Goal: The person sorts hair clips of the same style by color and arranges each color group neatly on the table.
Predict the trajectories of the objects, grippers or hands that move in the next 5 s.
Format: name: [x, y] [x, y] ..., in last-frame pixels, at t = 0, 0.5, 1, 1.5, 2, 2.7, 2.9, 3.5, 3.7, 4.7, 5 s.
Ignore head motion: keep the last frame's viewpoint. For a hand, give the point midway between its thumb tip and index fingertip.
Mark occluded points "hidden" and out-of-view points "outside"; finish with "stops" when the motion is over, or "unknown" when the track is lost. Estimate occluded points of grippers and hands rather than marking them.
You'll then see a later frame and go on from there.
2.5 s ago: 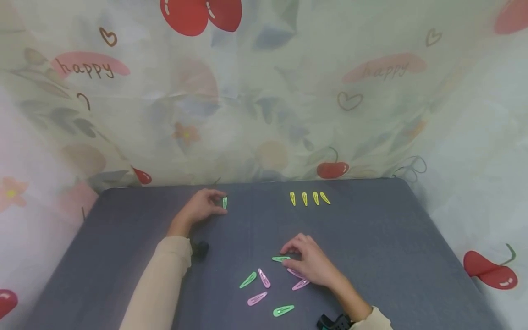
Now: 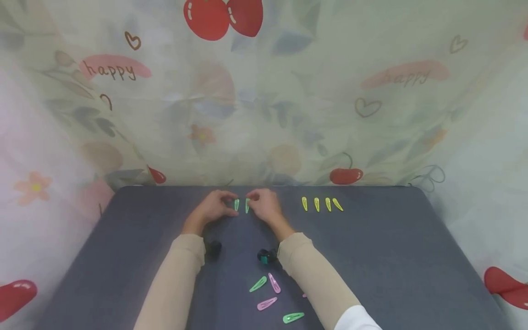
green hair clip: [258, 284] [258, 284] [258, 284] [258, 284] [258, 284] [258, 284] [258, 283] [257, 286] [254, 283] [267, 238] [265, 222]
right hand: [248, 198] [248, 196] [245, 200] [249, 226] [252, 261] [257, 277] [260, 277] [264, 278] [263, 274] [263, 227] [263, 210]

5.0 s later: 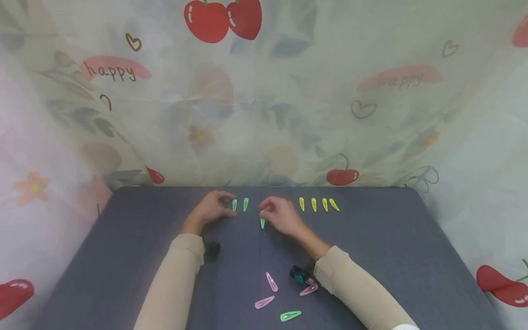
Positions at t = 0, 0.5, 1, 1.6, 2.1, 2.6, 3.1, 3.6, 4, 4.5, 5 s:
green hair clip: [262, 222] [258, 207] [256, 204] stops
green hair clip: [290, 315] [290, 315] [290, 315] [290, 315] [290, 315] [290, 315] [290, 315] [290, 315] [290, 315] [289, 314] [284, 296]
right hand: [261, 210] [258, 197] [256, 195] [257, 196] [254, 195] [249, 215] [256, 249] [267, 282] [275, 296] [287, 310] [285, 294]

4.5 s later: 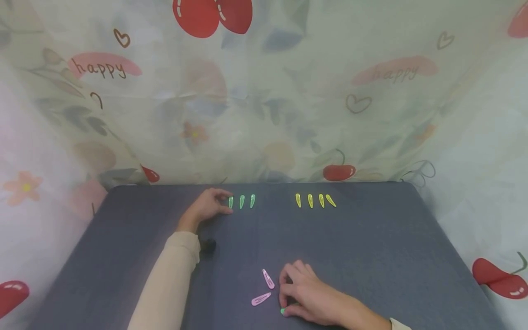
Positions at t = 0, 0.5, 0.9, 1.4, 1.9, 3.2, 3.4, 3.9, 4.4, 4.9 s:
green hair clip: [284, 311] [279, 293] [278, 264] [273, 233] [269, 210] [264, 201] stops
left hand: [234, 202] [234, 202] [234, 202] [234, 201] [234, 201] [234, 201] [234, 201] [232, 192] [230, 185] [247, 199]
right hand: [284, 306] [281, 291] [279, 259] [280, 222] [269, 201] [263, 195] [263, 194] [260, 192] [261, 206] [282, 231]

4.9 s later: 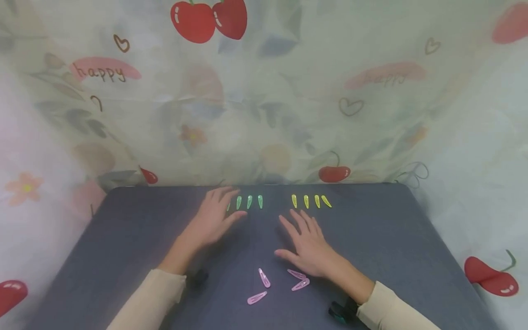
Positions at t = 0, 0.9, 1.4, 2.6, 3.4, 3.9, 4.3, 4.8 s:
pink hair clip: [264, 278] [264, 278] [264, 278] [264, 269] [230, 224] stops
left hand: [243, 199] [267, 256] [266, 268] [262, 262] [232, 221] stops
right hand: [278, 231] [292, 269] [295, 272] stops

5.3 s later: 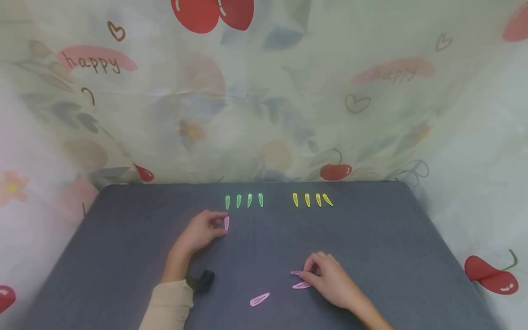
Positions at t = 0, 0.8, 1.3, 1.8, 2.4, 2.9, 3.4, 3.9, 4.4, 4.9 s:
pink hair clip: [298, 273] [294, 238] [268, 224] [245, 227] [236, 224] stops
right hand: [300, 271] [294, 232] [268, 217] [246, 213] [235, 212] [236, 209] [239, 213] [244, 263] [249, 290] [253, 295]

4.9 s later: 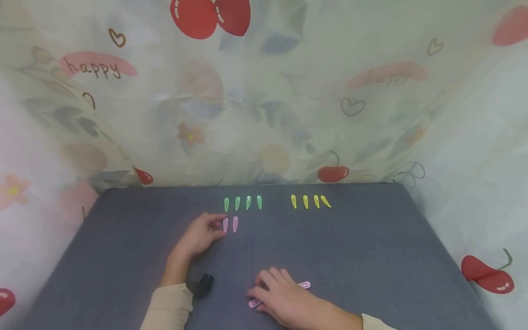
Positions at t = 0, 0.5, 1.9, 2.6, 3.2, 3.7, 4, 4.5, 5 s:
pink hair clip: [255, 303] [257, 309] [249, 227] [247, 223] stops
right hand: [252, 296] [256, 302] [248, 218] [247, 214] [247, 212] [243, 213] [242, 224] [261, 241] [282, 259]

